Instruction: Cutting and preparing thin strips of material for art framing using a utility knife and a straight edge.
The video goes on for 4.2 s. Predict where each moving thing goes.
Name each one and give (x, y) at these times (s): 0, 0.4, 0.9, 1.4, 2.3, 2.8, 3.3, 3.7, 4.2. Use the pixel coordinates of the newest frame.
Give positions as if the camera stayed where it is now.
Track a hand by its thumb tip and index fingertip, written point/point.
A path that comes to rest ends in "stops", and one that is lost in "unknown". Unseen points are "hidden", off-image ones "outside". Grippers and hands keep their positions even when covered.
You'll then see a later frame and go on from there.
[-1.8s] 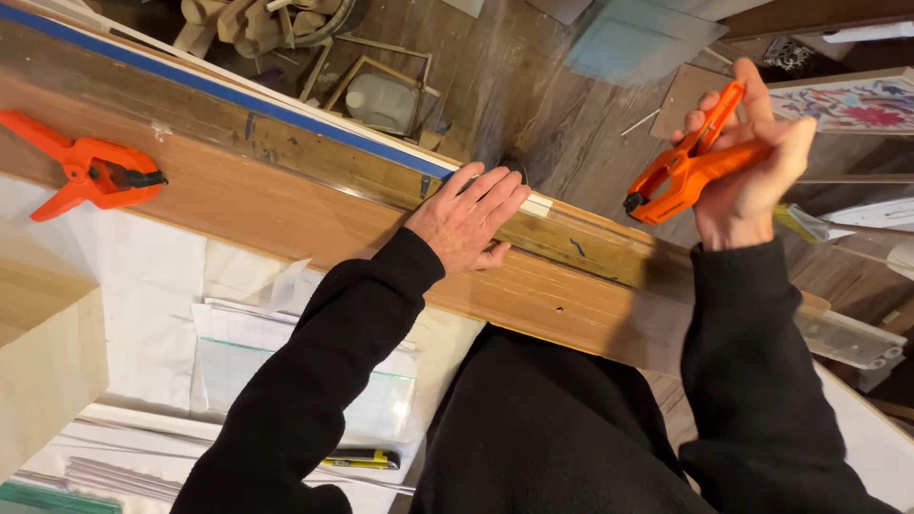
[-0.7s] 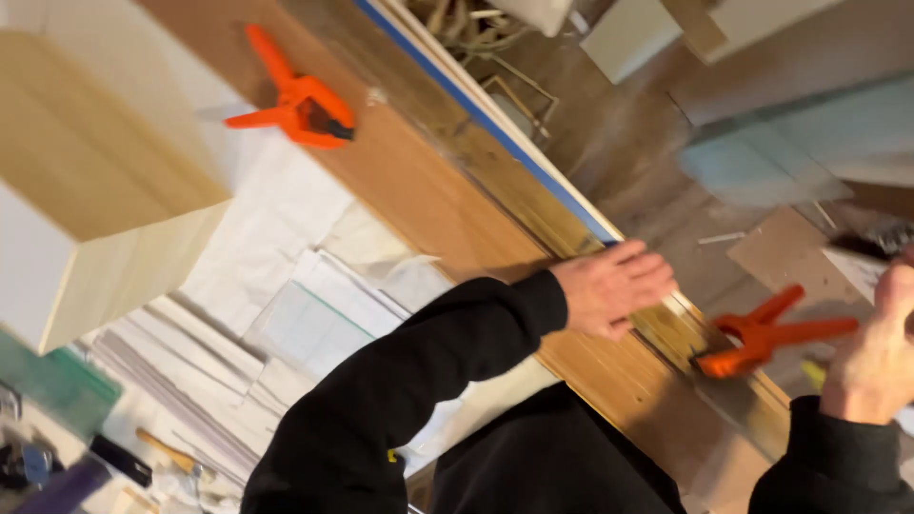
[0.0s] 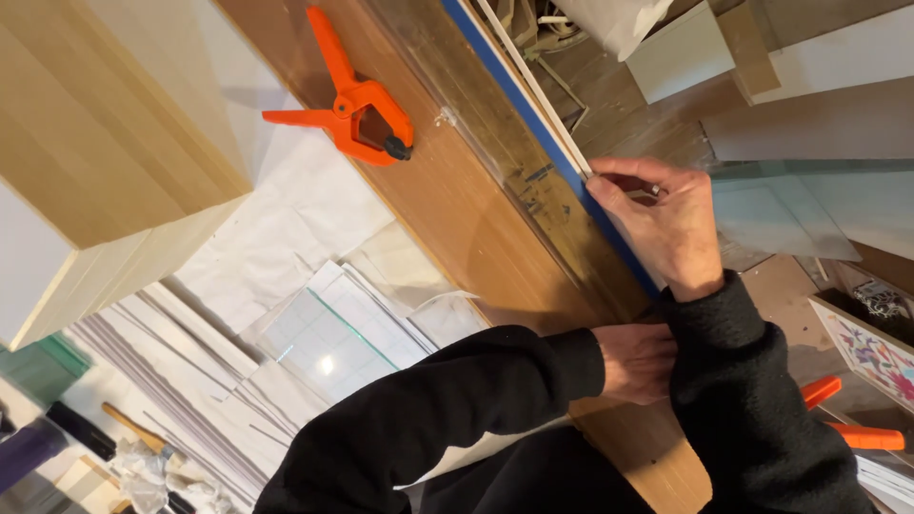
long metal straight edge with blue tape: (550, 200) (550, 200) (550, 200) (572, 183) (556, 181) (575, 195) (567, 204) (573, 210) (570, 212)
thin white strip: (564, 143) (590, 153) (633, 170) (639, 163) (622, 159) (623, 166) (601, 168) (607, 174) (603, 176)
left hand: (658, 383)/(683, 373) (620, 344)/(626, 336) (607, 164)/(627, 151) (617, 152)/(623, 147) (599, 142)/(611, 137) (579, 138)/(585, 125) (472, 103)/(539, 44) (464, 97)/(508, 50) (463, 105)/(525, 32)
right hand: (593, 187)/(594, 165) (619, 181)/(614, 164) (649, 211)/(659, 180) (756, 370)/(763, 349) (747, 355)/(751, 337) (708, 372)/(756, 339) (696, 387)/(743, 351) (701, 392)/(748, 358) (703, 394)/(746, 354)

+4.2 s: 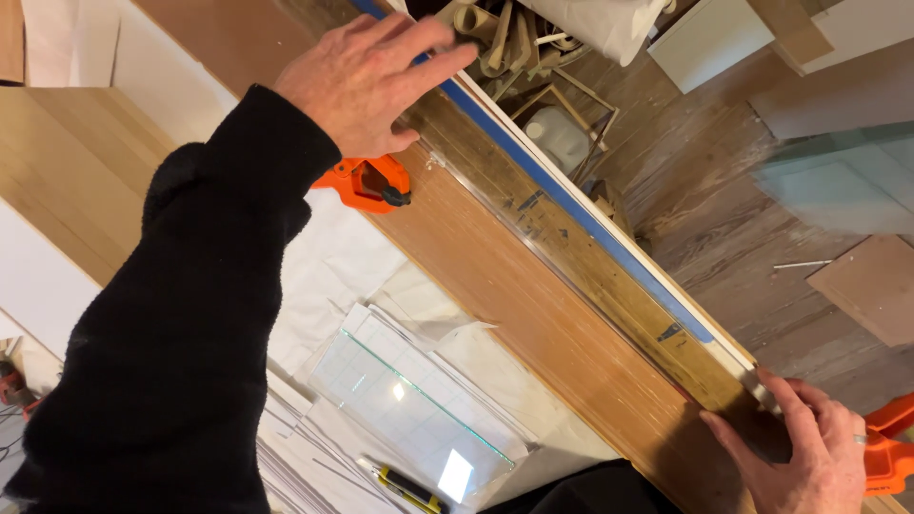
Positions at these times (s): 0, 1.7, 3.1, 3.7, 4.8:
long metal straight edge with blue tape: (550, 224) (559, 244) (551, 236) (551, 237) (536, 232)
left hand: (411, 132)/(455, 56) (363, 99)/(386, 24) (361, 82)/(397, 18) (362, 77)/(399, 21) (395, 23)/(395, 19)
right hand: (718, 420)/(766, 376) (725, 434)/(772, 391) (726, 433)/(773, 389) (729, 431)/(778, 393) (723, 423)/(780, 379)

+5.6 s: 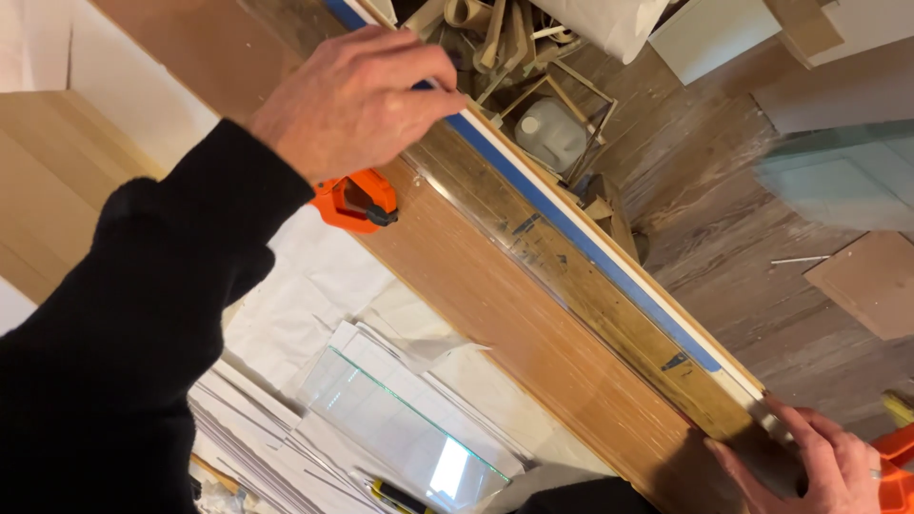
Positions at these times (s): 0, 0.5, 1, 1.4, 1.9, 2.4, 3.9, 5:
long metal straight edge with blue tape: (546, 247) (560, 248) (566, 256) (558, 252) (556, 245) (548, 244) (556, 245) (527, 259)
thin white strip: (564, 207) (580, 208) (584, 215) (576, 211) (574, 205) (567, 206) (575, 207) (550, 231)
left hand: (442, 120)/(451, 104) (425, 159)/(457, 103) (427, 161)/(455, 108) (424, 163)/(446, 110) (426, 175)/(447, 102) (420, 166)/(441, 105) (424, 175)/(443, 107) (402, 179)/(414, 139)
right hand: (723, 454)/(774, 411) (743, 450)/(797, 419) (757, 469)/(803, 418) (750, 455)/(799, 408) (750, 452)/(790, 399) (742, 442)/(782, 395) (756, 452)/(797, 402) (711, 465)/(764, 423)

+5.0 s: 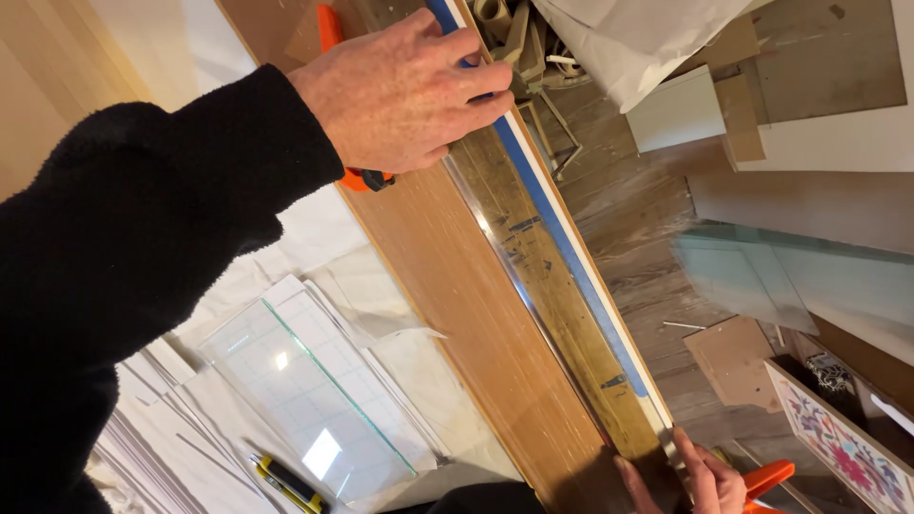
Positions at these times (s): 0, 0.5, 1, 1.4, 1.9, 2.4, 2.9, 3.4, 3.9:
long metal straight edge with blue tape: (534, 250) (532, 251) (540, 244) (538, 242) (558, 230) (558, 227) stops
thin white strip: (566, 228) (563, 229) (571, 223) (569, 225) (594, 212) (592, 210) stops
left hand: (449, 127)/(485, 87) (444, 121)/(470, 96) (468, 114)/(493, 95) (476, 113)/(494, 105) (481, 98)/(520, 82) (478, 95)/(525, 77) (487, 93)/(523, 79) (482, 93)/(530, 70) (490, 115)/(546, 70)
right hand: (627, 465)/(681, 436) (624, 465)/(680, 436) (623, 454)/(678, 422) (613, 448)/(669, 413) (593, 376)/(654, 339) (567, 319)/(630, 269) stops

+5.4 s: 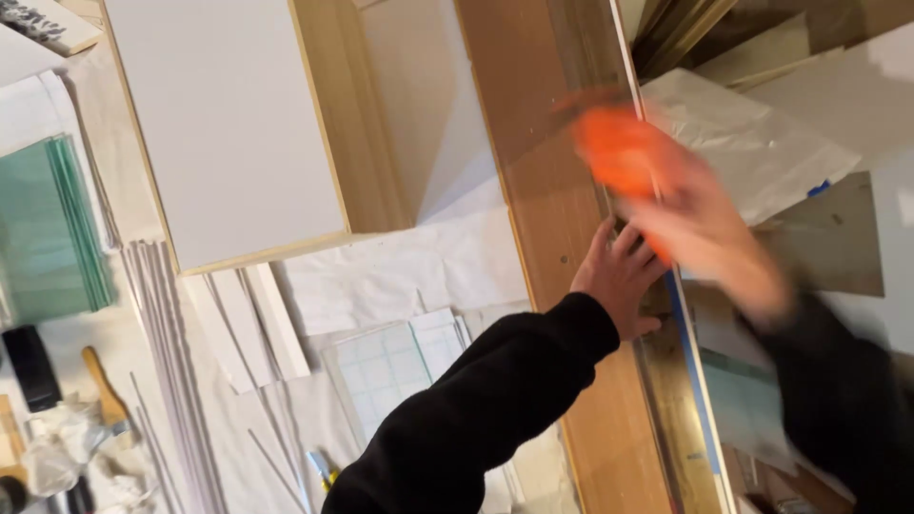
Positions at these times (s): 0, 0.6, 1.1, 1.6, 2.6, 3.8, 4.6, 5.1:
orange spring clamp: (624, 157) (732, 347) (786, 442) (686, 180) (639, 167) hidden hidden hidden
thin white strip: (694, 343) (694, 343) (694, 343) (694, 343) (694, 343) (683, 331) (565, 382) (523, 375)
yellow and black utility knife: (327, 475) (327, 475) (327, 475) (327, 475) (327, 475) (327, 475) (327, 475) (298, 481)
left hand: (656, 325)/(667, 236) (648, 332)/(661, 250) (649, 336)/(660, 251) (657, 341)/(666, 251) (658, 342)/(669, 250) (630, 330)/(631, 235) (431, 499)/(424, 497) (315, 482)/(278, 476)
right hand: (590, 257)/(562, 185) outside (844, 424)/(854, 398) (713, 191)/(727, 177) (679, 175)/(668, 158) (746, 474)/(748, 459) (585, 471)/(589, 456) (540, 465)/(549, 446)

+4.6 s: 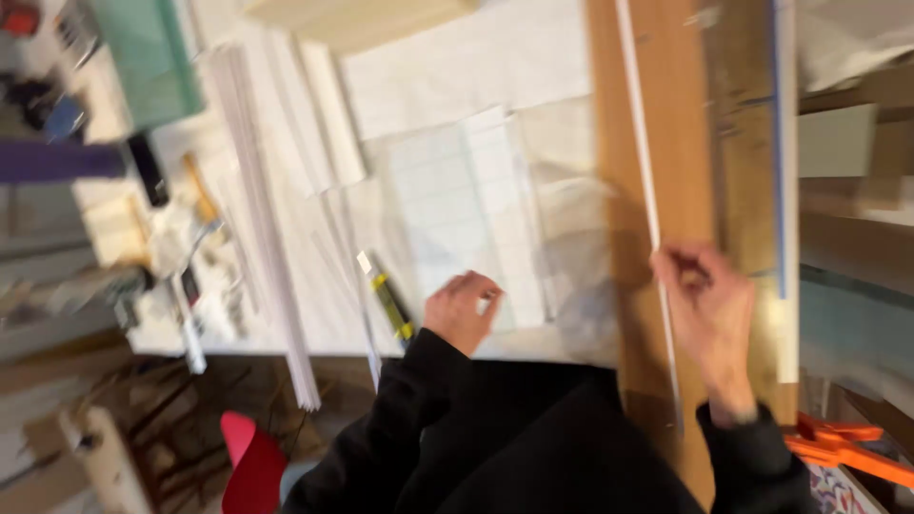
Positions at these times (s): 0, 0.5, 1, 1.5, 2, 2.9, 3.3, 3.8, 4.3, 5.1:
thin white strip: (648, 193) (605, 180) (639, 170) stops
yellow and black utility knife: (388, 301) (378, 300) (835, 308) outside outside (848, 68) (848, 88) (845, 100) (853, 110) (864, 185)
left hand: (500, 293)/(493, 292) (392, 301)/(361, 291) (737, 286)/(713, 217) (776, 234)/(785, 86) (766, 254)/(767, 105) (754, 247)/(766, 100) (753, 248)/(765, 100) (746, 248)/(772, 107) (744, 246)/(761, 105) (743, 248)/(757, 101)
right hand: (661, 262)/(667, 254) (615, 246)/(626, 230) (728, 314)/(753, 282) (910, 347)/outside (859, 196)/outside (799, 97)/(836, 32) (801, 111)/(833, 51) (800, 121)/(826, 63) (804, 135)/(836, 73) (803, 216)/(838, 158)

